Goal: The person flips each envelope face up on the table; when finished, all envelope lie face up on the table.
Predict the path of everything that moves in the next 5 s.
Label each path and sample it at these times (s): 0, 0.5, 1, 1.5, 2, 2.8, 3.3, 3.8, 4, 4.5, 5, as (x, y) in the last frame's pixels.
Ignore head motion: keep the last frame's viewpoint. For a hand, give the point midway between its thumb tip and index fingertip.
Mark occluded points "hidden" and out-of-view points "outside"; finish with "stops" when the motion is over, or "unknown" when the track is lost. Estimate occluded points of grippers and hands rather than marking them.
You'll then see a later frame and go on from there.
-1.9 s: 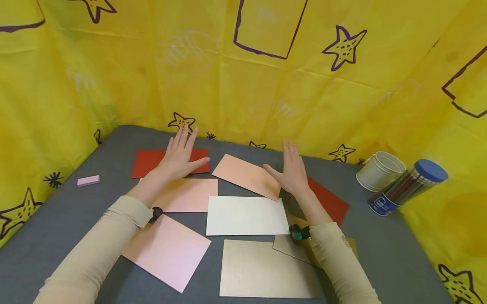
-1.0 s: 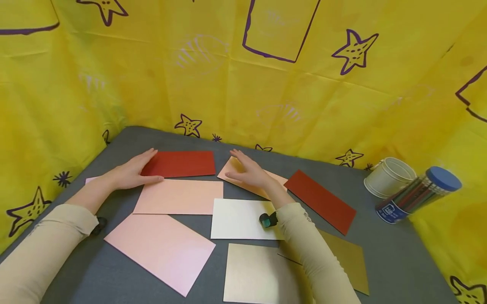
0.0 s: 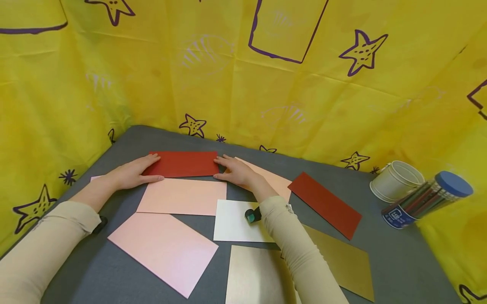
red envelope: (183, 164) (182, 161) (180, 155) stops
left hand: (156, 168) (155, 168) (144, 157) (141, 159) (137, 151) (138, 150) (138, 151) (156, 152) (174, 157) (217, 174) (225, 176)
right hand: (210, 168) (211, 166) (212, 154) (211, 162) (205, 160) (204, 162) (205, 162) (225, 156) (242, 158) (269, 179) (276, 195)

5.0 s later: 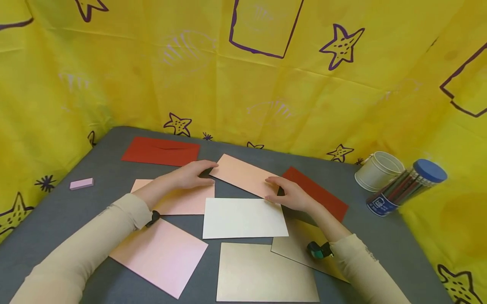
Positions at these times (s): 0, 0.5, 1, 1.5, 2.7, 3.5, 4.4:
right hand: (264, 190) (266, 194) (265, 193) (267, 194) (269, 196) (268, 198) (275, 190)

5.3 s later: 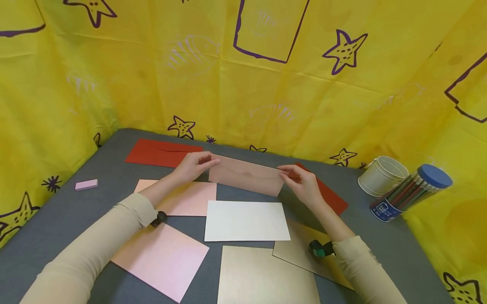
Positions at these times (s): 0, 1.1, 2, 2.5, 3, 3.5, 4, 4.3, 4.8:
peach envelope with shiny round seal: (246, 176) (243, 166) stops
dark red envelope: (320, 188) (320, 188) (320, 188) (320, 188) (320, 188) (317, 188) (313, 198) (309, 200) (308, 199)
left hand: (213, 165) (208, 166) (206, 164) (209, 165) (246, 177) (263, 185) (270, 194) (274, 196) (273, 197)
right hand: (278, 174) (270, 180) (268, 178) (276, 178) (311, 185) (319, 205) (317, 217) stops

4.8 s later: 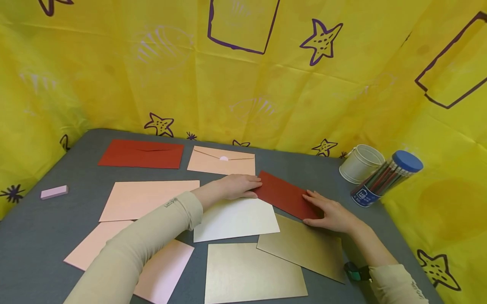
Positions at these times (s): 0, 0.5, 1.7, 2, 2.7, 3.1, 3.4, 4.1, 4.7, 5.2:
dark red envelope: (286, 195) (287, 196) (293, 190) (296, 188) (292, 176) (292, 173) (292, 173) (290, 174) stops
left hand: (257, 192) (257, 194) (260, 184) (257, 184) (257, 174) (261, 175) (264, 176) (253, 182) (250, 182) (213, 184)
right hand: (302, 210) (304, 212) (319, 201) (319, 196) (316, 188) (319, 181) (319, 181) (318, 183) (318, 182) (286, 170)

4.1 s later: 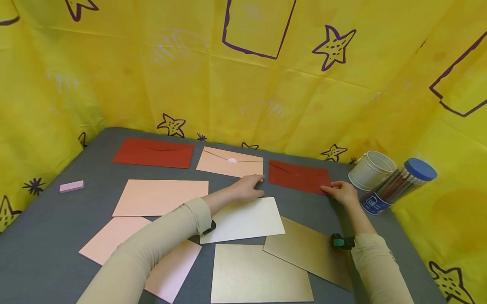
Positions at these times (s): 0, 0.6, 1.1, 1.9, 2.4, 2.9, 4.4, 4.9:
peach-pink envelope: (161, 198) (161, 198) (161, 198) (165, 197) (164, 197) (166, 196) (155, 179) (142, 181)
left hand: (262, 185) (259, 184) (222, 184) (149, 201) (140, 203) (141, 205) (104, 180) (94, 175)
right hand: (327, 188) (326, 186) (294, 173) (195, 201) (186, 204) (195, 205) (190, 187) (180, 188)

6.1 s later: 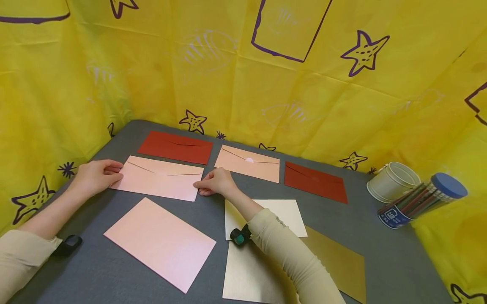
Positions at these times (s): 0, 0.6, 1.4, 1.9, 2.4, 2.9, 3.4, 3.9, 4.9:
white envelope: (264, 219) (264, 219) (264, 219) (265, 217) (264, 216) (263, 213) (266, 204) (257, 199) (247, 192)
left hand: (116, 172) (137, 171) (222, 216) (233, 224) (232, 229) (223, 227) (224, 206) (215, 191) (206, 181)
right hand: (193, 188) (206, 185) (257, 208) (276, 222) (276, 223) (277, 223) (282, 212) (279, 212) (276, 202)

